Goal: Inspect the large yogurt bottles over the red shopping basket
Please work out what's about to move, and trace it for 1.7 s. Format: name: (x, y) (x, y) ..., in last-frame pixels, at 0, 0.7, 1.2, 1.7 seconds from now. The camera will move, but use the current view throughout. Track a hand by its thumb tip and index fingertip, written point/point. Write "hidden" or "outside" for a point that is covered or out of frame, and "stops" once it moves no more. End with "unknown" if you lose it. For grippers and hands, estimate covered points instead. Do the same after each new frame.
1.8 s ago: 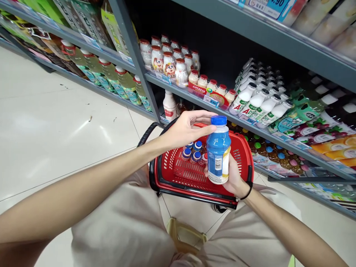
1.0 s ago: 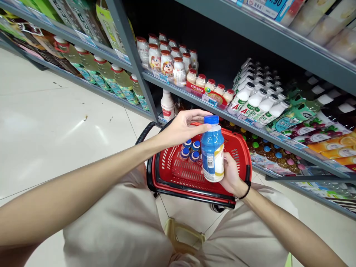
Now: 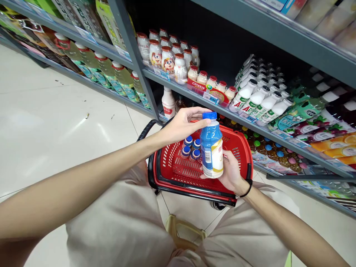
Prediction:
left hand: (216, 122)/(215, 115) (215, 122)/(214, 114) (213, 120)/(210, 114) (211, 125)/(202, 123)
right hand: (218, 150)/(205, 150) (218, 150)/(205, 154) (218, 150)/(206, 151) (212, 157)/(208, 155)

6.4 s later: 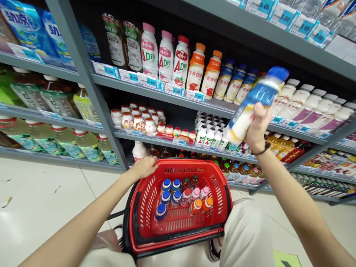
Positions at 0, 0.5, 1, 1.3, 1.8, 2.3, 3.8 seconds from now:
large blue-capped yogurt bottle: (255, 106) (198, 182) (192, 176) (190, 176) (190, 181) (189, 179) (185, 207)
left hand: (157, 164)/(157, 163) (197, 173)/(192, 174) (187, 161)/(186, 164) (188, 168)/(187, 162) (188, 170)/(183, 167) (186, 168)/(182, 165) (187, 209)/(185, 201)
right hand: (255, 106)/(246, 97) (191, 179)/(191, 168) (200, 178)/(187, 189) (193, 189)/(190, 180) (192, 191)/(188, 186) (194, 192)/(189, 187) (206, 203)/(210, 202)

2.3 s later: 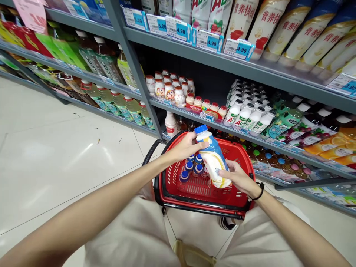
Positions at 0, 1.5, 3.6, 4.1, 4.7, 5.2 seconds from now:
large blue-capped yogurt bottle: (213, 157) (204, 180) (195, 183) stops
large blue-capped yogurt bottle: (305, 36) hidden (312, 27) (329, 27) outside (226, 168)
left hand: (212, 145)/(208, 141) (206, 183)/(205, 175) (195, 175)/(194, 169) (197, 172)/(195, 167) (203, 171)/(200, 168) (230, 151)/(227, 153)
right hand: (217, 173)/(212, 165) (226, 185)/(230, 184) outside (315, 9)/outside outside (215, 165)/(226, 143)

